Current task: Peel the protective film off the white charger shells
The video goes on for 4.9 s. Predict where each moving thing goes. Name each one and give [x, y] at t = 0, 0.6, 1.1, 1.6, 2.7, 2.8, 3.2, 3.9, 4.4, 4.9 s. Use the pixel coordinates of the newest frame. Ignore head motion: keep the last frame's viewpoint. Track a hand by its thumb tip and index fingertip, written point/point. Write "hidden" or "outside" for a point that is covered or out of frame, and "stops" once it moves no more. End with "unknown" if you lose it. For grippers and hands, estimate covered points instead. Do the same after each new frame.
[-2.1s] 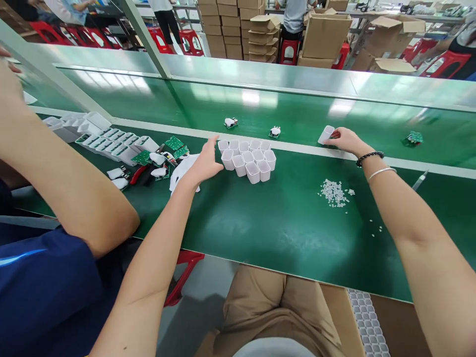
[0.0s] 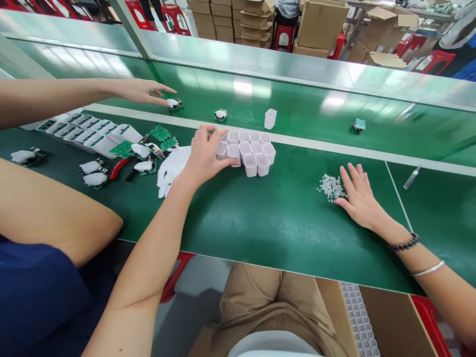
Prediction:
left hand: [236, 162]/[228, 133] [234, 163]/[224, 129] [210, 130]/[213, 125] unknown
right hand: [333, 197]/[340, 168] [359, 165]/[354, 159] [289, 136]/[284, 132] [271, 130]/[273, 130] [276, 168]/[277, 170] [277, 167]/[279, 170] [296, 164]/[297, 153] [397, 225]/[388, 205] [435, 310]/[422, 285] [329, 250]/[333, 228]

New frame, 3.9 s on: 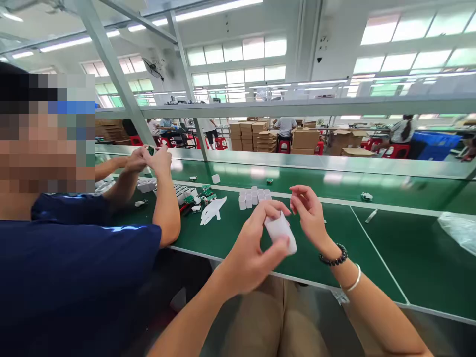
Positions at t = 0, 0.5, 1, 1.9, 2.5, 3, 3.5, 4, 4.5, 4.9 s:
white charger shell: [280, 233] [253, 266] [204, 326] [272, 205] [277, 210] [274, 207] [273, 207] [277, 216] [287, 223] [287, 223]
right hand: [292, 195]/[290, 190] [299, 212]/[298, 209] [279, 212]/[282, 207] [276, 193]/[279, 192] [279, 201]/[283, 200] [285, 200]/[283, 203] [280, 206]/[278, 197] [282, 218]/[290, 218] [291, 226]/[297, 230] [292, 228]/[298, 230]

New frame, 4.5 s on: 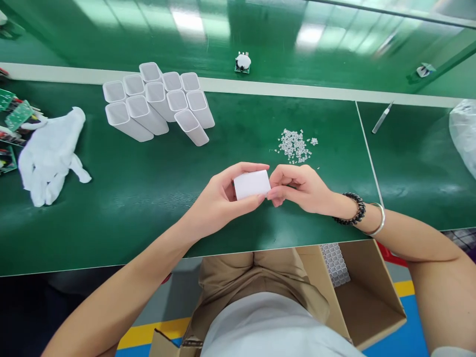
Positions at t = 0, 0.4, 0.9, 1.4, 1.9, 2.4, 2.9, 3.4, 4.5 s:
left hand: [268, 197]/[269, 173] [270, 203]/[272, 177] [272, 205]/[275, 184] [274, 197]/[272, 181] [271, 189]/[268, 176] [266, 188]/[268, 178] [267, 188]/[269, 178] [264, 183]/[266, 172] [270, 185]/[271, 171]
right hand: [264, 198]/[275, 196] [266, 205]/[278, 202] [269, 212]/[280, 211] [266, 211]/[278, 204] [262, 188]/[274, 193] [265, 202]/[277, 198] [270, 193]/[276, 196] [264, 190]/[273, 191] [274, 181]/[276, 187]

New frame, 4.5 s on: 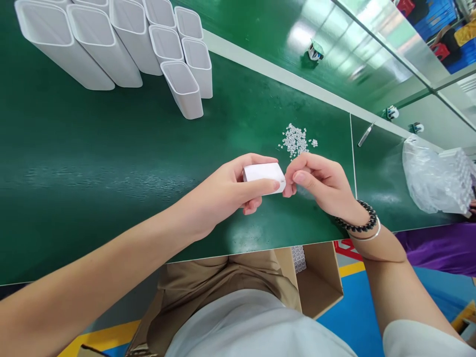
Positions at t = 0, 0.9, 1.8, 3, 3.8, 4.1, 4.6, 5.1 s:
white charger shell: [264, 178] [264, 175] hidden [144, 185] [179, 176] [184, 180] [205, 268] [209, 246]

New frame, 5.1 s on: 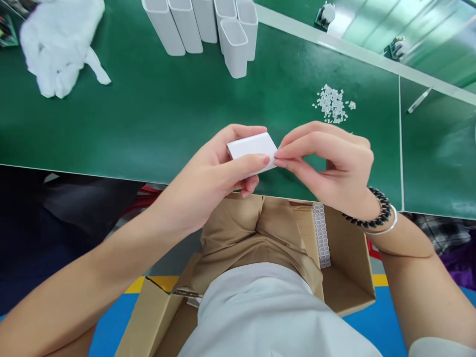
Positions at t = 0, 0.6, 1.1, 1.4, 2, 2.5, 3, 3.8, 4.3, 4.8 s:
white charger shell: [253, 153] [254, 146] [257, 161] [254, 167] [249, 170] [250, 172] [252, 176] [253, 171] [252, 165] [333, 34]
left hand: [273, 156]/[268, 136] [264, 137]/[256, 121] [265, 143]/[258, 120] [273, 152]/[257, 126] [275, 155]/[258, 123] [276, 162]/[272, 120] [270, 166]/[272, 132] [273, 164]/[270, 135] [289, 159]/[275, 138] [238, 83]/[232, 69]
right hand: [284, 157]/[280, 167] [270, 135]/[271, 144] [275, 139]/[274, 133] [272, 146]/[274, 147] [280, 148]/[278, 149] [289, 150]/[283, 160] [288, 162]/[286, 177] [281, 163]/[286, 169] [286, 167]/[281, 138] [337, 43]/[340, 17]

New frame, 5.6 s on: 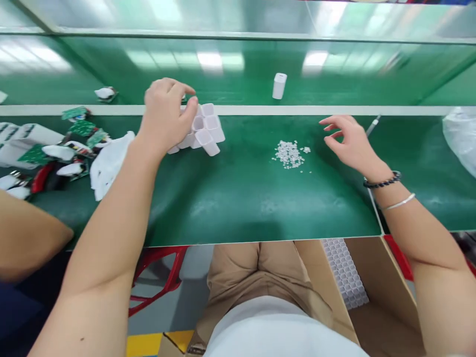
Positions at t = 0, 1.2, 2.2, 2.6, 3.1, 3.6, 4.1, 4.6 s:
white charger shell: [208, 143] [237, 197] [233, 203] [214, 194] [208, 197] [211, 195] [211, 195] [216, 198]
left hand: [206, 108]/[200, 103] [240, 204]/[232, 205] [225, 197]/[228, 199] [198, 194]/[208, 179] [215, 197]/[215, 186] [218, 195]/[219, 187] [217, 196]/[217, 186] [221, 201]/[220, 188]
right hand: [326, 140]/[318, 126] [323, 175]/[320, 180] [315, 172]/[317, 177] [258, 179]/[261, 183] [220, 190]/[221, 197] [225, 193]/[222, 200] [226, 192]/[225, 202] [229, 198]/[230, 201]

